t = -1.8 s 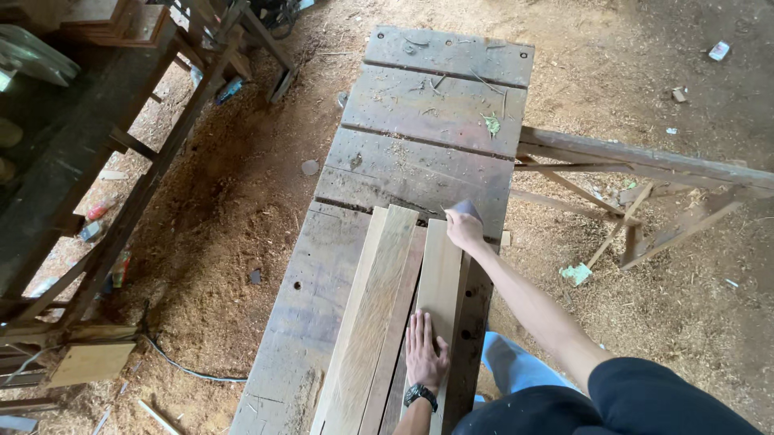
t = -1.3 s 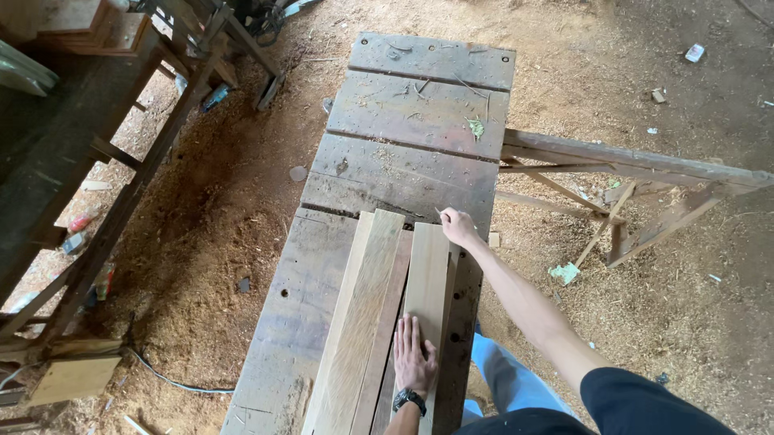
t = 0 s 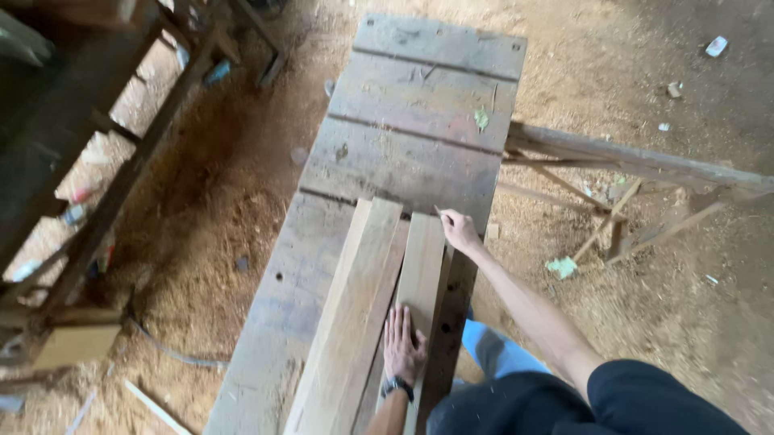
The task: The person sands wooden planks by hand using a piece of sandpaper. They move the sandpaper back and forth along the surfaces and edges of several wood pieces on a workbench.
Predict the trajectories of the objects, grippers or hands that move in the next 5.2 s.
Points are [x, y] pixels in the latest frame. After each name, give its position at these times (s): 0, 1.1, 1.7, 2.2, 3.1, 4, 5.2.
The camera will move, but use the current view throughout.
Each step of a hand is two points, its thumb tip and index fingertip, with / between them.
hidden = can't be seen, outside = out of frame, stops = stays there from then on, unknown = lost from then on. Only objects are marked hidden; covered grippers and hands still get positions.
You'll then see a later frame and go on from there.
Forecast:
dark brown sandpaper piece: [443, 215] [452, 201] [458, 200] [464, 194] [423, 299] [446, 267] [438, 231]
pale yellowish grained wooden plank: [415, 312] [424, 300] [423, 282] [419, 279] [414, 303] [427, 310] [419, 308]
left hand: [416, 328]/[404, 304] [425, 320]/[414, 295] [423, 309]/[411, 283] [419, 305]/[409, 280] [413, 322]/[383, 305] [423, 342]/[411, 330] [417, 334]/[412, 313]
right hand: [440, 201]/[436, 200] [455, 201]/[452, 199] [451, 186]/[445, 185] [446, 185]/[441, 182] [413, 316]/[404, 302] [443, 298]/[429, 295] [428, 260]/[416, 262]

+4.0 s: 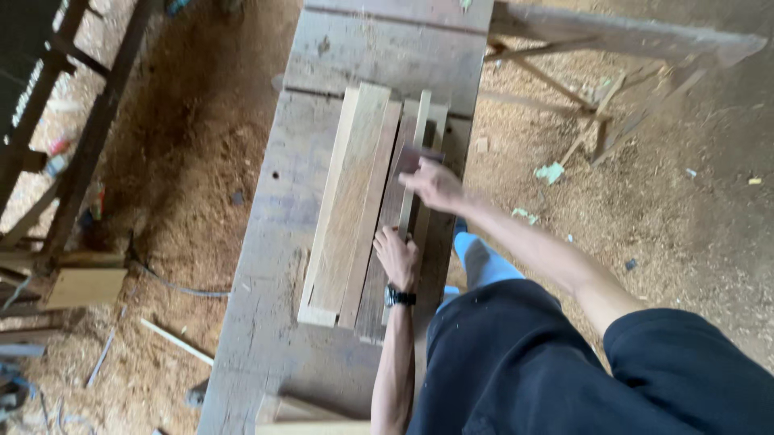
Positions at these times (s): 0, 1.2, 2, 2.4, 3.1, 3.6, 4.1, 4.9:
dark brown sandpaper piece: [416, 161] [402, 127] [396, 184] [401, 178] [405, 127] [405, 128] [403, 149] [412, 116]
pale yellowish grained wooden plank: [406, 208] [398, 207] [400, 204] [396, 204] [399, 200] [403, 193] stops
left hand: [407, 239]/[394, 230] [401, 232]/[393, 213] [401, 226]/[390, 214] [397, 226]/[390, 210] [403, 222]/[392, 203] stops
right hand: [419, 192]/[405, 192] [398, 159]/[387, 164] [398, 190]/[386, 194] [398, 188]/[387, 190] [406, 159]/[390, 164] [401, 161]/[397, 164] [401, 166]/[389, 165] [405, 153]/[397, 154]

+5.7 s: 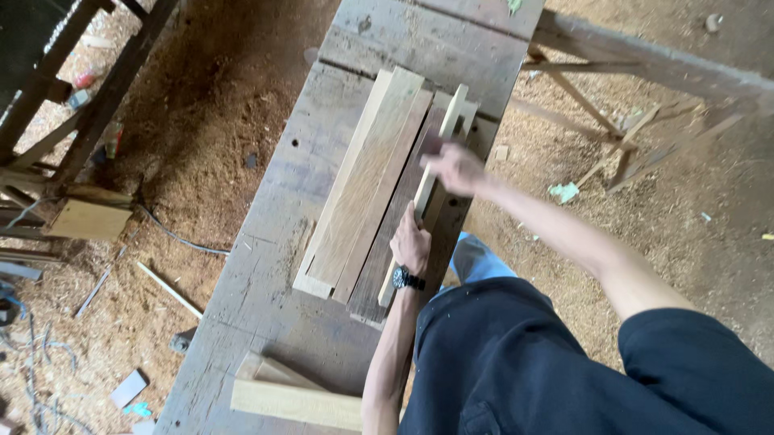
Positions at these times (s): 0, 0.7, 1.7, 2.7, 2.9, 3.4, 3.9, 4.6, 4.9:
dark brown sandpaper piece: [435, 147] [472, 94] [446, 106] [419, 158] [430, 144] [441, 186] [437, 198] [417, 216] [423, 182]
pale yellowish grained wooden plank: [423, 196] [426, 200] [419, 196] [410, 194] [414, 193] [414, 224] [406, 229] [405, 229] [405, 223]
left hand: [418, 224]/[410, 203] [420, 236]/[414, 208] [414, 225]/[406, 203] [412, 223]/[402, 202] [408, 222]/[402, 200] [422, 261]/[409, 228] [411, 264]/[402, 240] [401, 262]/[379, 244] [397, 260]/[382, 246]
right hand: [438, 165]/[425, 168] [458, 115]/[443, 116] [437, 131]/[425, 134] [418, 164]/[408, 167] [422, 172]/[407, 176] [430, 207]/[422, 195] [423, 216]/[414, 202] [416, 229]/[400, 224] [416, 209]/[403, 203]

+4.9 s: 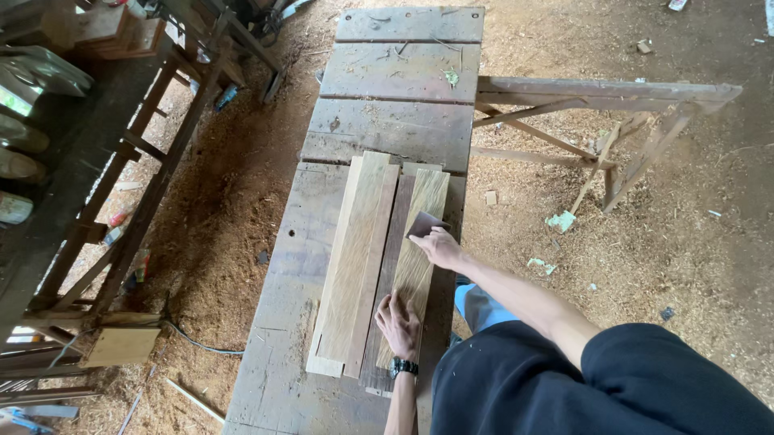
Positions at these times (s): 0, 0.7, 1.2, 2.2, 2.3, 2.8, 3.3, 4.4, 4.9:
dark brown sandpaper piece: [424, 226] [412, 259] [408, 257] [422, 225] [412, 261] [408, 237] [410, 215] [440, 215] [422, 254]
left hand: [410, 302]/[395, 291] [399, 306]/[387, 289] [398, 307]/[386, 291] [396, 311]/[386, 292] [398, 313]/[387, 294] [397, 315]/[387, 296] [405, 311]/[390, 300] [410, 315]/[401, 294] [430, 313]/[393, 291]
right hand: [422, 252]/[409, 248] [414, 274]/[399, 269] [403, 272]/[404, 280] [411, 248]/[404, 241] [409, 284]/[400, 278] [403, 255]/[393, 254] [409, 230]/[403, 234] [438, 234]/[421, 228] [422, 272]/[405, 268]

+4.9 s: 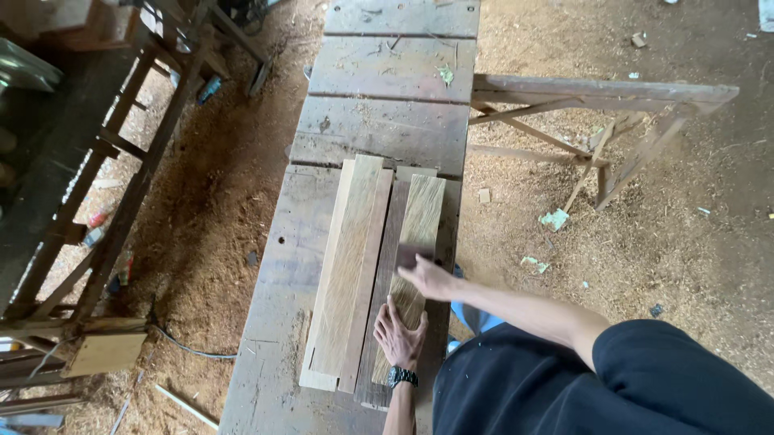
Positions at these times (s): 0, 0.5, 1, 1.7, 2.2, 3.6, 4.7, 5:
dark brown sandpaper piece: [414, 256] [409, 229] [406, 222] [408, 267] [403, 242] [413, 200] [414, 227] [417, 262]
pale yellowish grained wooden plank: [411, 275] [401, 273] [395, 271] [399, 274] [397, 272] [406, 278] stops
right hand: [415, 274]/[398, 271] [409, 249]/[402, 252] [403, 245]/[389, 243] [412, 291]/[406, 295] [403, 260]/[399, 266] [403, 224]/[398, 223] [414, 248]/[400, 240] [423, 283]/[407, 274]

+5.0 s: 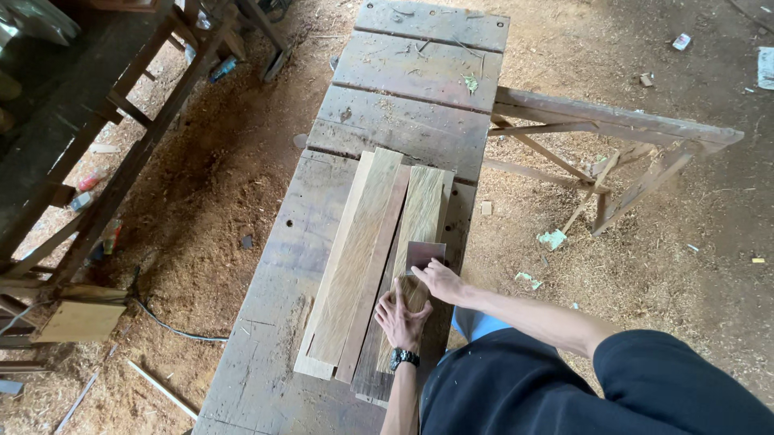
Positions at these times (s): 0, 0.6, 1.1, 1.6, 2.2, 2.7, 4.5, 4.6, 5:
dark brown sandpaper piece: [424, 255] [423, 252] [428, 251] [410, 236] [422, 210] [428, 192] [483, 192] [453, 240] [469, 207]
pale yellowish grained wooden plank: [414, 267] [416, 270] [420, 269] [415, 270] [421, 270] [425, 263] [471, 256] [465, 253] [460, 265]
left hand: [430, 305]/[394, 279] [431, 310]/[394, 281] [432, 309]/[394, 281] [433, 308]/[393, 281] [436, 311]/[397, 284] [441, 305]/[402, 279] [485, 309]/[444, 278] [483, 308]/[442, 277] [473, 314]/[422, 288]
right hand: [428, 276]/[413, 266] [424, 268]/[411, 257] [426, 273]/[424, 269] [417, 254]/[408, 243] [436, 223]/[422, 216] [436, 206]/[427, 197] [481, 210]/[476, 201] [464, 257]/[454, 243] [473, 225]/[463, 217]

